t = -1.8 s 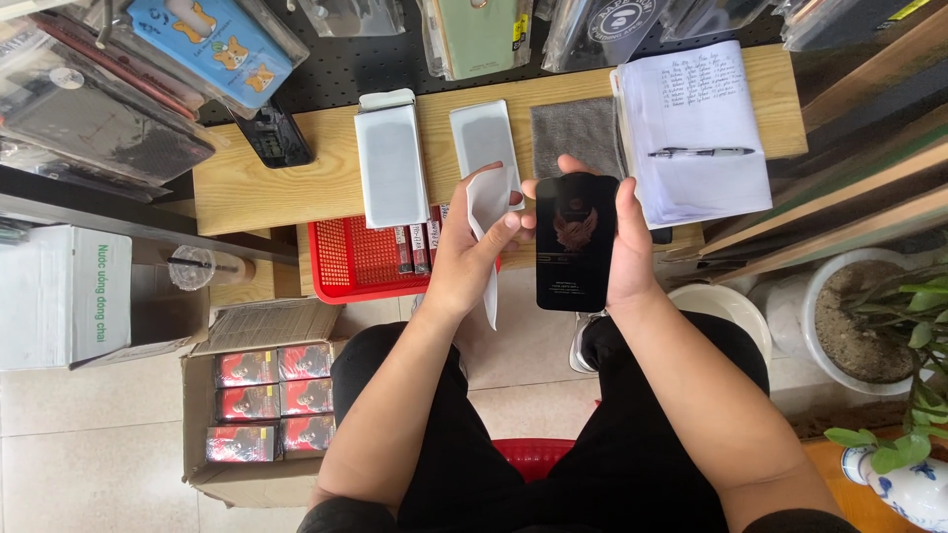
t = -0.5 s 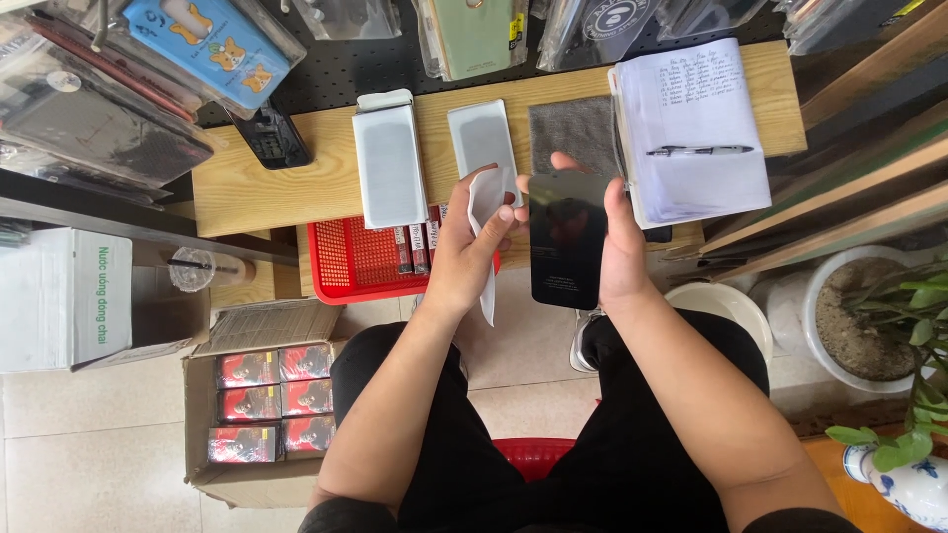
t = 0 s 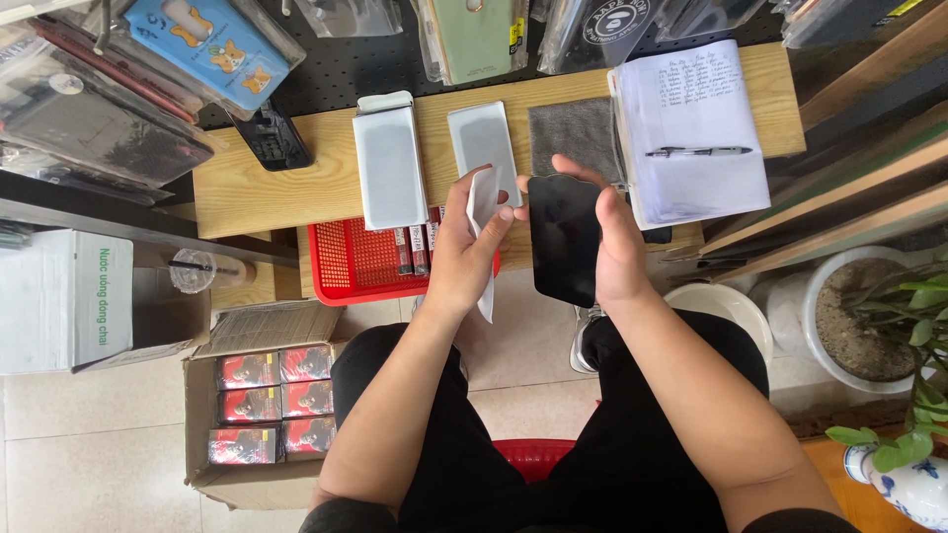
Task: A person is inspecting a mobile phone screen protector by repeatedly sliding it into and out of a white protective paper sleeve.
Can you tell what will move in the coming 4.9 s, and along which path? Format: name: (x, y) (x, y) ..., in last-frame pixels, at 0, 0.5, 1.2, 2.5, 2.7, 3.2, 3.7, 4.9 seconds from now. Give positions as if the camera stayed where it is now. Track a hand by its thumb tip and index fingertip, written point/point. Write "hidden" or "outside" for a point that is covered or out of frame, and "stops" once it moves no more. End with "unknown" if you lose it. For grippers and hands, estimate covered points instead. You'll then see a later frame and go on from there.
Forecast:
black glass screen protector: (564, 240) (540, 240) (494, 234) (492, 241) stops
white paper sleeve: (483, 230) (519, 240) (464, 265) (459, 271) stops
left hand: (508, 208)/(487, 168) (556, 234)/(529, 174) (456, 210)/(519, 184) (448, 212)/(521, 194) (445, 213)/(522, 195) (442, 220)/(527, 205) (445, 211)/(520, 197) (441, 210)/(525, 201)
right hand: (605, 191)/(555, 158) (553, 205)/(558, 155) (565, 221)/(564, 170) (544, 236)/(534, 208) (553, 234)/(542, 205) (564, 236)/(547, 202) (560, 241)/(540, 203) (548, 245)/(524, 209)

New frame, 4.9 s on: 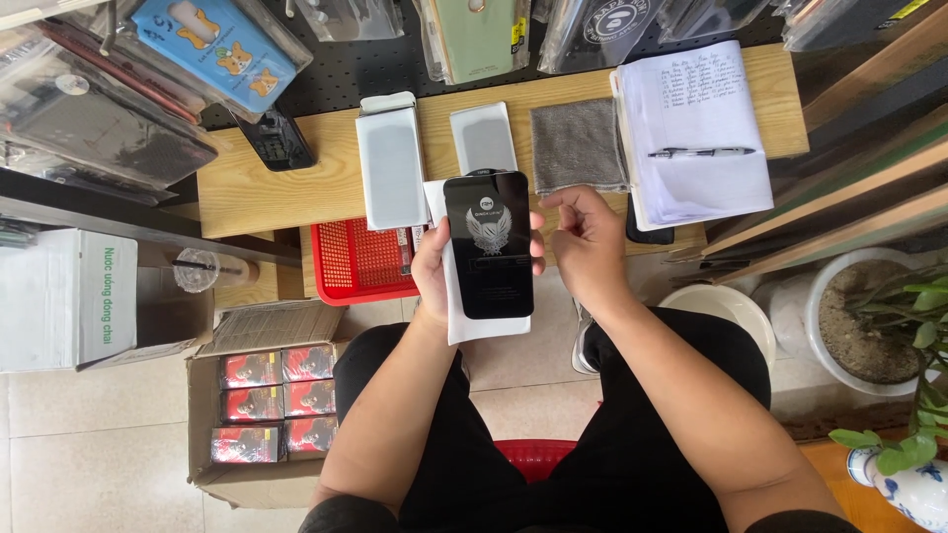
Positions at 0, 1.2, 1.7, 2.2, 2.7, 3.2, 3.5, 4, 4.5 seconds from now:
black glass screen protector: (490, 246) (517, 213) (599, 185) (591, 181) (526, 188) hidden hidden hidden hidden
white paper sleeve: (456, 274) (500, 234) (505, 201) (516, 215) (514, 247) (511, 256) (506, 251) (464, 254) (527, 245)
left hand: (442, 210)/(526, 201) (526, 219)/(530, 180) (505, 205)/(512, 207) (508, 223)/(520, 208) (522, 217)/(517, 217) (521, 219)/(517, 220) (514, 210)/(508, 212) (392, 169)/(421, 174) (518, 213)/(506, 227)
right hand: (549, 244)/(526, 209) (539, 213)/(554, 154) (654, 151)/(647, 128) (641, 158)/(657, 136) (535, 219)/(542, 169) (531, 226)/(533, 209) (530, 223)/(536, 180) (477, 311)/(474, 320) (521, 213)/(508, 234)

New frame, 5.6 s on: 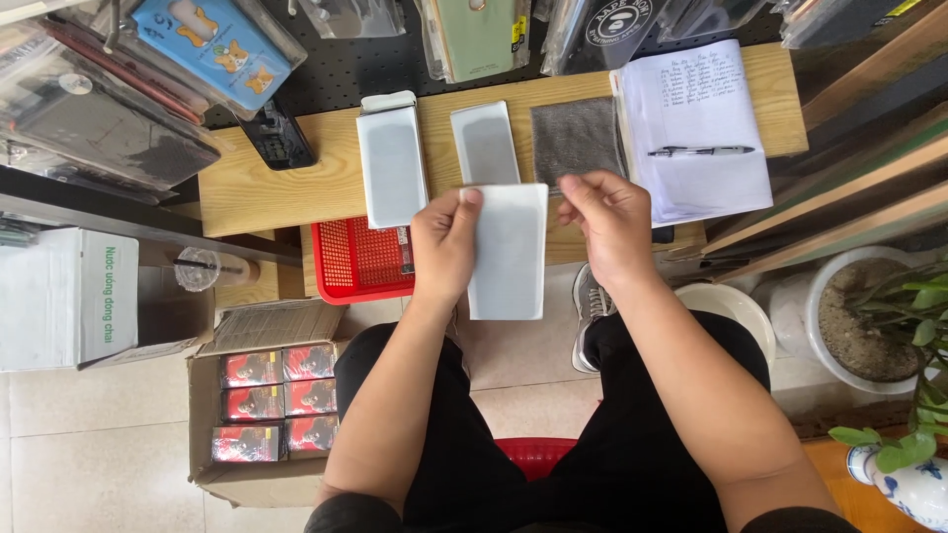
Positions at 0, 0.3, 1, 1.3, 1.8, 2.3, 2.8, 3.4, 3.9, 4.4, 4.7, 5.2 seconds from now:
white paper sleeve: (507, 252) (478, 228) (452, 178) (389, 166) stops
white paper sleeve: (484, 148) (484, 148) (484, 148) (484, 148) (484, 148) (485, 159) (486, 164) (433, 196) (484, 228) (493, 233) (480, 224) (481, 220)
black glass screen protector: hidden hidden hidden hidden hidden hidden hidden hidden hidden (494, 141) (472, 133) (469, 124)
left hand: (470, 190)/(484, 214) (423, 167)/(442, 168) (455, 173)/(440, 161) (391, 171)/(362, 150) (390, 179)/(356, 154) (406, 166)/(402, 174) (426, 170)/(426, 189) (405, 145)/(450, 133) (460, 179)/(526, 182) (472, 183)/(540, 193) (449, 175)/(521, 180) (448, 170)/(518, 174)
right hand: (560, 180)/(557, 185) (500, 241)/(491, 257) (491, 233)/(494, 253) (490, 244)/(491, 256) (492, 241)/(491, 249) (516, 211)/(529, 220) (512, 199)/(521, 206) (503, 243)/(500, 242) (480, 262)/(489, 288) (491, 269)/(490, 267) (490, 274)/(485, 269) (507, 254)/(506, 249)

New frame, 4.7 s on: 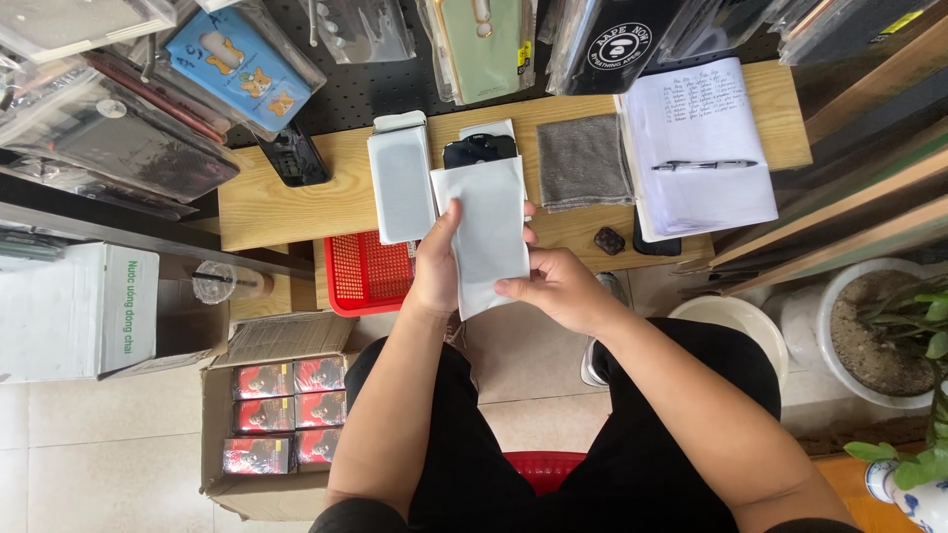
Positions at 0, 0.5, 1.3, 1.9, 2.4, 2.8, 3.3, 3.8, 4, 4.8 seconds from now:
white paper sleeve: (484, 237) (485, 234) (592, 317) (574, 315) (526, 308) (497, 290) (460, 260) (437, 263) (458, 261) (470, 265)
black glass screen protector: (480, 151) (476, 143) (612, 212) (594, 226) (554, 276) (527, 258) (491, 241) (467, 229) (490, 242) (502, 248)
left hand: (458, 192)/(527, 196) (457, 187)/(524, 190) (580, 279)/(640, 307) (548, 240)/(623, 262) (516, 223)/(596, 244) (487, 207)/(559, 216) (445, 202)/(510, 195) (417, 188)/(494, 181) (443, 195)/(511, 191) (467, 207)/(529, 207)
right hand: (498, 287)/(493, 282) (514, 267)/(513, 262) (676, 155)/(608, 140) (663, 144)/(603, 136) (591, 171)/(534, 170) (558, 242)/(538, 175) (509, 315)/(470, 266) (487, 356)/(448, 302) (502, 329)/(465, 277) (522, 315)/(491, 247)

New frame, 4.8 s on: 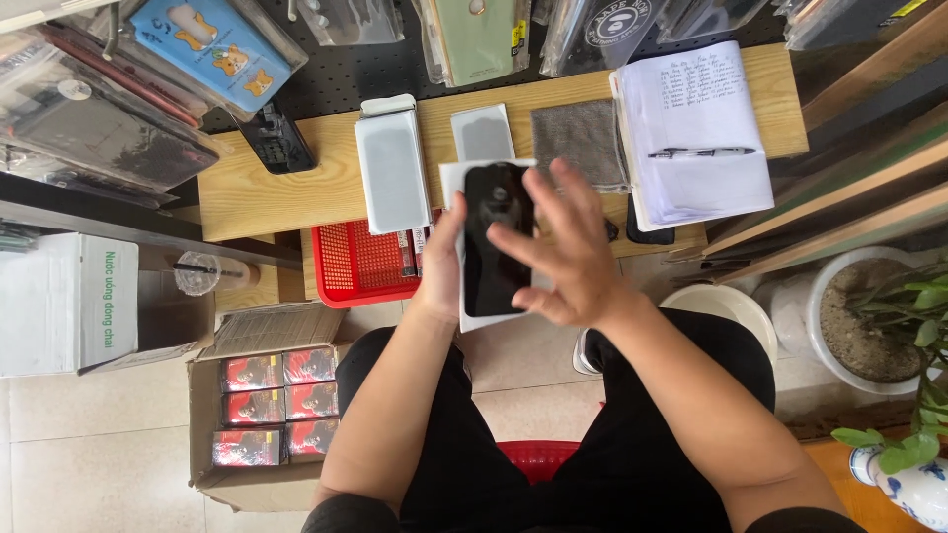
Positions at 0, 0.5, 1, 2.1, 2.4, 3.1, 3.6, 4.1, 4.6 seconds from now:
white paper sleeve: (465, 259) (438, 245) (459, 263) (479, 270) (481, 271) (458, 279) (448, 269) stops
black glass screen protector: (496, 238) (469, 222) (489, 224) (514, 243) (511, 240) (453, 208) (435, 199) stops
left hand: (460, 196)/(524, 196) (424, 174)/(503, 178) (442, 177)/(518, 182) (484, 200)/(542, 203) (474, 195)/(530, 198) (406, 177)/(476, 166) (380, 175)/(444, 147) (358, 172)/(435, 142) (358, 175)/(444, 142)
right hand: (518, 308)/(486, 239) (479, 357)/(437, 310) (494, 329)/(453, 279) (556, 229)/(551, 153) (552, 236)/(542, 157) (515, 308)/(483, 237) (503, 343)/(466, 279) (515, 312)/(485, 253) (508, 327)/(479, 266)

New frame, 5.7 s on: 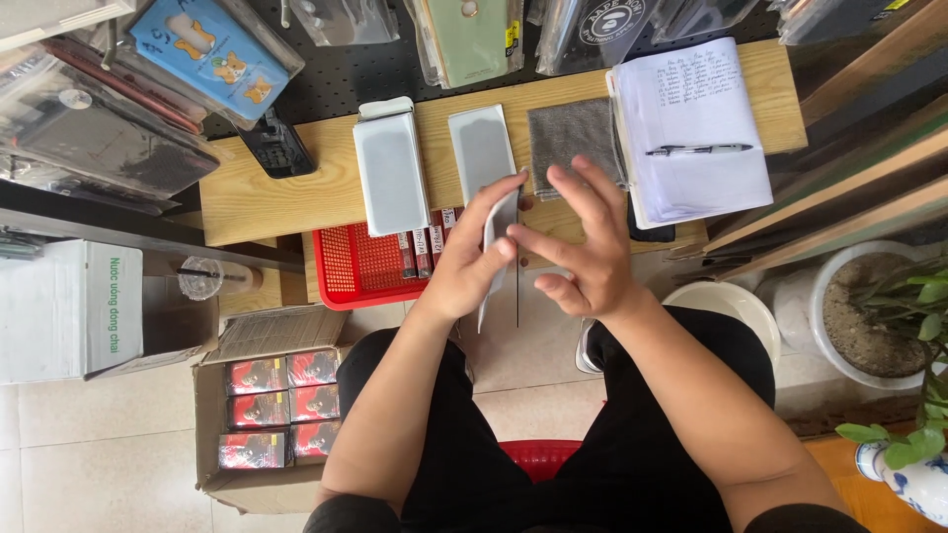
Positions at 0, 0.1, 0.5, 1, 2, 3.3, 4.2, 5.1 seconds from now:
white paper sleeve: (495, 244) (500, 244) (504, 230) (503, 220) (493, 225) (494, 226) (495, 227) (486, 211)
black glass screen protector: (518, 258) (523, 254) (527, 240) (548, 239) (569, 237) (566, 241) (572, 242) (565, 225)
left hand: (513, 243)/(522, 171) (538, 258)/(532, 180) (555, 250)/(512, 165) (525, 235)/(489, 162) (495, 223)/(508, 193) (498, 220)/(512, 190) (493, 226)/(513, 193) (513, 230)/(501, 174)
right hand: (544, 289)/(510, 234) (550, 280)/(517, 221) (568, 187)/(570, 197) (573, 203)/(562, 148) (616, 171)/(547, 158) (608, 182)/(541, 166) (626, 178)/(547, 172) (610, 174)/(569, 142)

